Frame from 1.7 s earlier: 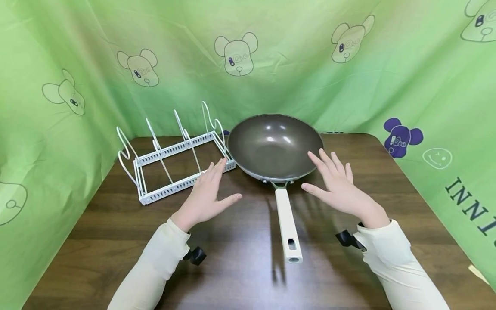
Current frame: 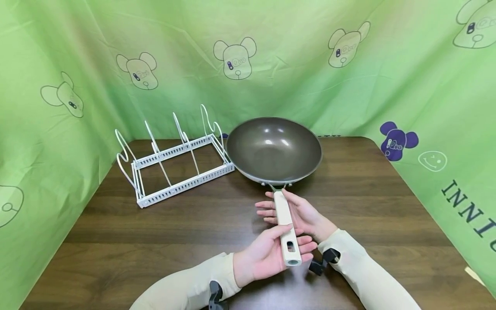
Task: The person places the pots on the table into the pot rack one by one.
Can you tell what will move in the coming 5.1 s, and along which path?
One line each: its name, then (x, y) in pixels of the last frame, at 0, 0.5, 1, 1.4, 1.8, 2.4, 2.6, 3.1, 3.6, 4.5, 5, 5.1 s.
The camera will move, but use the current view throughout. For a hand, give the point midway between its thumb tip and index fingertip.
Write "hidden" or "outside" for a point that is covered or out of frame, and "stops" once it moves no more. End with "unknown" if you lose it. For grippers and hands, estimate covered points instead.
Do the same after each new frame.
white wok with dark interior and cream handle: (274, 155) (274, 156) (275, 155) (275, 155) (277, 152) (280, 138) (281, 134) (281, 123) (282, 114) (279, 107) (279, 101) (279, 100)
left hand: (312, 228) (310, 230) (312, 232) (312, 233) (312, 232) (311, 232) (311, 232) (307, 228) (304, 226) (299, 225) stops
right hand: (286, 192) (287, 196) (289, 197) (288, 198) (290, 197) (290, 190) (290, 189) (289, 181) (288, 175) (284, 173) (279, 177) (278, 177)

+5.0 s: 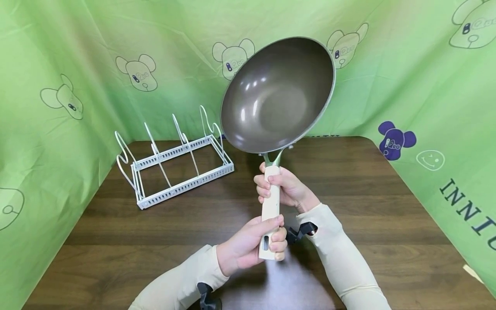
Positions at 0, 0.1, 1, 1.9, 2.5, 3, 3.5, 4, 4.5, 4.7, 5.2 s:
white wok with dark interior and cream handle: (277, 102) (277, 101) (271, 91) (243, 91) (226, 95) (217, 99) (208, 103) (201, 111) (197, 120) (197, 124) (196, 128)
left hand: (295, 224) (295, 225) (289, 234) (271, 241) (261, 245) (252, 249) (248, 248) (245, 246) (242, 244) (242, 244) (239, 241)
right hand: (278, 177) (277, 178) (271, 182) (250, 193) (240, 199) (232, 205) (226, 207) (222, 207) (218, 202) stops

